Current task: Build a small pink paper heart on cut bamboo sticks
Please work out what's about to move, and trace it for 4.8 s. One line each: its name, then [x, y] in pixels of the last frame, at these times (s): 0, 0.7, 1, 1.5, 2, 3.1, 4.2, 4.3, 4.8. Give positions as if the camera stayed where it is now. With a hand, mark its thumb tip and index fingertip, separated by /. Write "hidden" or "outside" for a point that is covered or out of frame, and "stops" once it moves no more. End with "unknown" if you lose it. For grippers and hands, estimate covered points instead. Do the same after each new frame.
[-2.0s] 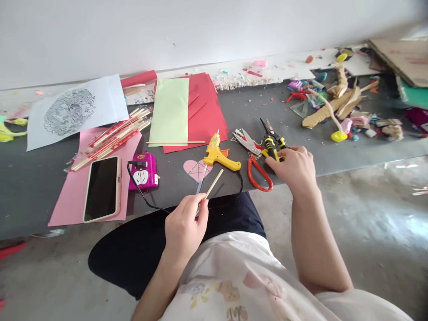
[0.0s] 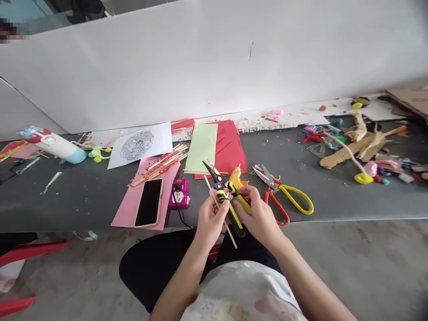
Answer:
yellow and black pliers: [225, 197] [220, 198] [221, 199] [222, 194] [233, 195] [240, 202] [239, 207] [238, 207] [240, 210]
bamboo stick: [220, 211] [220, 221] [219, 219] [221, 213] [222, 210] [204, 198] [202, 202] [201, 202] [200, 209]
left hand: [229, 198]/[230, 196] [228, 201]/[229, 198] [228, 200]/[229, 199] [230, 201]/[230, 203] [223, 198]/[228, 212] [205, 201]/[210, 197] [203, 206]/[207, 207] [202, 206]/[206, 207] [199, 209]/[202, 222]
right hand: [237, 201]/[239, 192] [242, 194]/[237, 195] [231, 202]/[231, 205] [224, 220]/[229, 210] [240, 214]/[240, 214] [245, 221]/[249, 220] [241, 231]/[241, 227] [241, 231]/[240, 227] [243, 234]/[245, 231]

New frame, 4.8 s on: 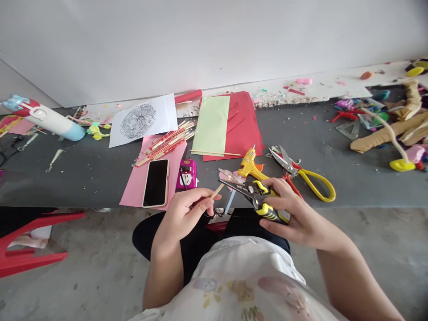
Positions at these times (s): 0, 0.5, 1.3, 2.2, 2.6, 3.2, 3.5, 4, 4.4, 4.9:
yellow and black pliers: [256, 196] [251, 193] [254, 193] [252, 194] [251, 193] [249, 193] [246, 192] [242, 183] [234, 191] [237, 191]
bamboo stick: [213, 195] [210, 189] [211, 188] [211, 189] [211, 190] [209, 188] [209, 185] [193, 167] [186, 188] [186, 183]
left hand: [212, 195]/[215, 208] [206, 192]/[215, 196] [207, 193]/[216, 192] [208, 194]/[217, 191] [208, 193]/[216, 192] [206, 192]/[210, 200] [206, 189]/[212, 189] [202, 178]/[203, 163] [207, 175]/[211, 166] [208, 176]/[213, 165]
right hand: [259, 222]/[261, 219] [258, 219]/[255, 214] [258, 220]/[255, 213] [259, 220]/[256, 215] [258, 220]/[251, 212] [255, 219]/[248, 212] [251, 215]/[247, 210] [240, 200]/[248, 188] [233, 213]/[235, 182] [235, 213]/[234, 182]

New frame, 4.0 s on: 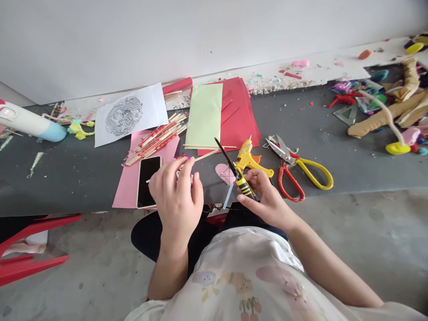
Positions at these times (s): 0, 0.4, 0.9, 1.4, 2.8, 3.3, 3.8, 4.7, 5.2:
yellow and black pliers: [239, 177] [231, 186] [234, 186] [257, 163] [247, 176] [235, 185] [246, 178] [248, 182] [233, 211]
bamboo stick: [185, 165] [179, 188] [179, 182] [207, 131] [181, 171] [175, 181] [187, 173] [182, 193] [178, 217]
left hand: [197, 176]/[196, 159] [202, 172]/[206, 162] [203, 174]/[208, 161] [269, 212]/[246, 172] unknown
right hand: [238, 196]/[246, 183] [232, 210]/[232, 177] [234, 210]/[230, 177] [251, 182]/[243, 173] [235, 192]/[238, 178] [238, 202]/[234, 177] [238, 193]/[240, 183] [241, 200]/[243, 194] [251, 224]/[242, 204]

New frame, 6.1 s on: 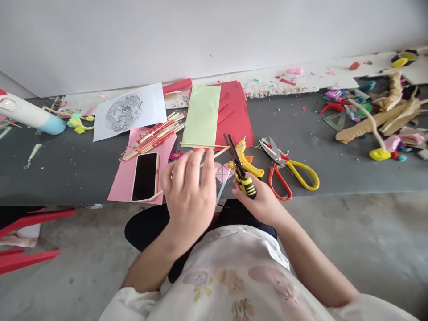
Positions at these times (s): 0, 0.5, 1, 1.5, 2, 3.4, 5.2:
yellow and black pliers: [241, 173] [239, 181] [239, 182] [230, 181] [241, 165] [252, 180] [257, 180]
bamboo stick: [187, 175] [183, 186] [187, 179] [193, 167] [208, 137] [227, 148] [232, 148]
left hand: [216, 174]/[219, 157] [215, 168]/[215, 163] [208, 169]/[213, 161] [206, 180]/[205, 169] [242, 187]/[243, 192] [228, 160]/[227, 150] [236, 156]/[233, 145]
right hand: [235, 189]/[237, 187] [232, 201]/[233, 197] [236, 201]/[233, 181] [225, 198]/[236, 173] [250, 167]/[237, 166] [251, 180]/[243, 177] [253, 190]/[247, 183]

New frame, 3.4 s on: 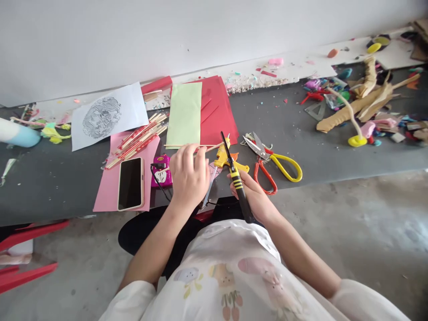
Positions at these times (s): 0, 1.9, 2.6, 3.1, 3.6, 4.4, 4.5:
yellow and black pliers: [236, 178] [240, 178] [259, 180] [255, 191] [251, 189] [246, 191] [245, 190]
bamboo stick: [207, 150] [214, 148] [210, 159] [206, 170] [199, 177] [193, 181] [193, 180]
left hand: [208, 161]/[207, 152] [218, 156]/[215, 145] [214, 156]/[215, 158] [216, 168]/[221, 164] [214, 173]/[218, 168] [211, 175]/[215, 169] [210, 175]/[215, 169]
right hand: [234, 179]/[227, 176] [236, 189]/[232, 181] [261, 196]/[246, 184] [252, 213]/[241, 190] [252, 213]/[237, 192] [240, 209]/[234, 190] [238, 209]/[234, 188]

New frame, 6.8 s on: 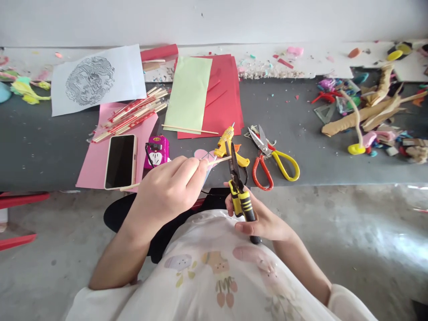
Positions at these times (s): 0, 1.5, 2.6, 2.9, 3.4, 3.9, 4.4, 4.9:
yellow and black pliers: [239, 192] [219, 182] [228, 170] [242, 174] [256, 181] [255, 187] stops
bamboo stick: [176, 173] [190, 158] [196, 146] [196, 146] [195, 146] [202, 156] [200, 164] [199, 165]
left hand: [200, 169]/[205, 169] [199, 156]/[201, 153] [234, 184]/[232, 189] [251, 197]/[240, 202] [210, 146]/[210, 147] [221, 153]/[226, 146] [219, 161]/[228, 154] [217, 161]/[225, 154]
right hand: [233, 228]/[226, 190] [228, 190]/[223, 189] [236, 177]/[230, 175] [243, 184]/[233, 176] [258, 197]/[244, 184] [258, 206]/[241, 187] [261, 211]/[240, 190] [263, 209]/[240, 191]

